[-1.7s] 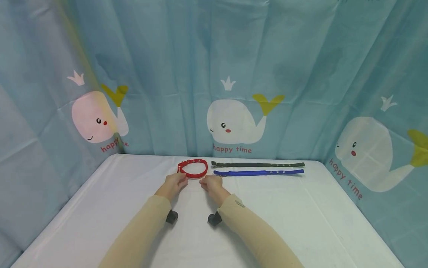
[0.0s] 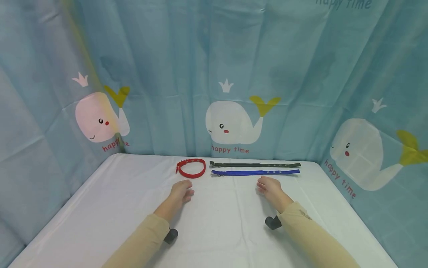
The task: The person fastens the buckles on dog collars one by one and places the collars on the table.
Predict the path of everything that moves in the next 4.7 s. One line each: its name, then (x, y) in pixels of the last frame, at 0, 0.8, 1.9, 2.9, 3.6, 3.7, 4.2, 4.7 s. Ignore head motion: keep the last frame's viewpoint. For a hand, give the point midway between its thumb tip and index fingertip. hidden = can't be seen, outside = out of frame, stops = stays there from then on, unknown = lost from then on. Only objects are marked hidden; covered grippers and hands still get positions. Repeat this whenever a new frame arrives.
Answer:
blue dog collar: (255, 173) (255, 173) (255, 173) (256, 172) (258, 174) (257, 175) (258, 177) (255, 184)
left hand: (184, 184) (196, 181) (204, 173) (210, 175) (216, 173) (216, 172) (212, 170) (209, 174)
right hand: (258, 181) (285, 182) (297, 173) (292, 171) (289, 166) (289, 166) (289, 171) (287, 172)

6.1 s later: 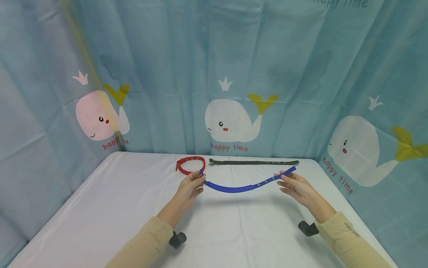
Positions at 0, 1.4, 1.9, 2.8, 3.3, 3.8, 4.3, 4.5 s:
blue dog collar: (246, 188) (236, 201) (232, 202) (230, 203) stops
left hand: (199, 175) (203, 175) (202, 174) (206, 177) (211, 178) (215, 180) stops
right hand: (277, 174) (258, 171) (251, 174) (239, 180) (233, 181) (231, 183) (226, 184) (227, 183)

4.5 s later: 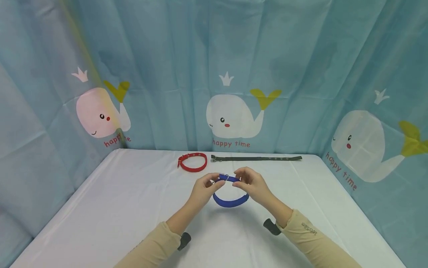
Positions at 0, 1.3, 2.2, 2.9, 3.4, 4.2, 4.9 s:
blue dog collar: (231, 201) (228, 199) (223, 204) (225, 207) (224, 206) (222, 200) (218, 195)
left hand: (220, 180) (220, 178) (226, 186) (228, 192) (227, 190) (219, 186) (217, 188)
right hand: (229, 181) (234, 177) (219, 179) (220, 169) (220, 177) (230, 174) (230, 187)

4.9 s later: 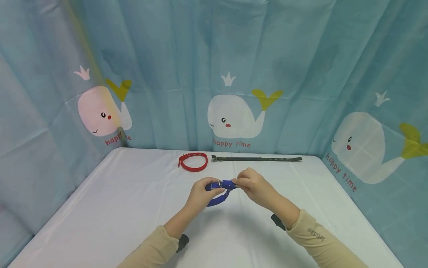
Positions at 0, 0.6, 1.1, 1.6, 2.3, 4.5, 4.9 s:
blue dog collar: (219, 194) (218, 191) (218, 192) (216, 196) (214, 198) (222, 211) (218, 203)
left hand: (218, 187) (217, 187) (217, 188) (216, 187) (216, 185) (226, 198) (219, 189)
right hand: (232, 187) (228, 189) (227, 190) (225, 189) (224, 187) (219, 173) (225, 169)

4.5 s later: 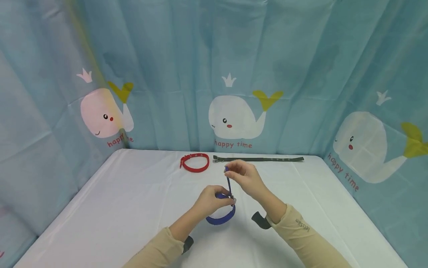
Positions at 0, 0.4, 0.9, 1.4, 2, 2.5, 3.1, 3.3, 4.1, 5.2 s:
blue dog collar: (224, 211) (219, 203) (220, 203) (219, 204) (218, 204) (218, 207) (215, 192) (216, 196) (215, 191) (214, 190)
left hand: (227, 198) (221, 189) (220, 188) (217, 188) (215, 190) (216, 191) (215, 185) stops
right hand: (221, 174) (226, 170) (226, 169) (228, 168) (230, 167) (223, 173) (220, 179) (221, 176) (223, 181) (221, 185)

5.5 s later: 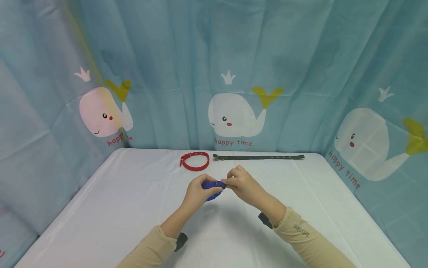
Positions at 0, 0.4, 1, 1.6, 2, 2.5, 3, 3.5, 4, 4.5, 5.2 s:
blue dog collar: (213, 190) (214, 194) (213, 195) (212, 195) (209, 193) (206, 189) (199, 186) (196, 186) stops
left hand: (214, 186) (213, 184) (213, 184) (210, 182) (204, 180) (193, 176) (181, 179) (177, 182) (176, 184) (174, 188) (170, 180)
right hand: (220, 186) (221, 181) (218, 181) (216, 183) (215, 188) (210, 196) (207, 190) (203, 189) (202, 187) (202, 187) (220, 186)

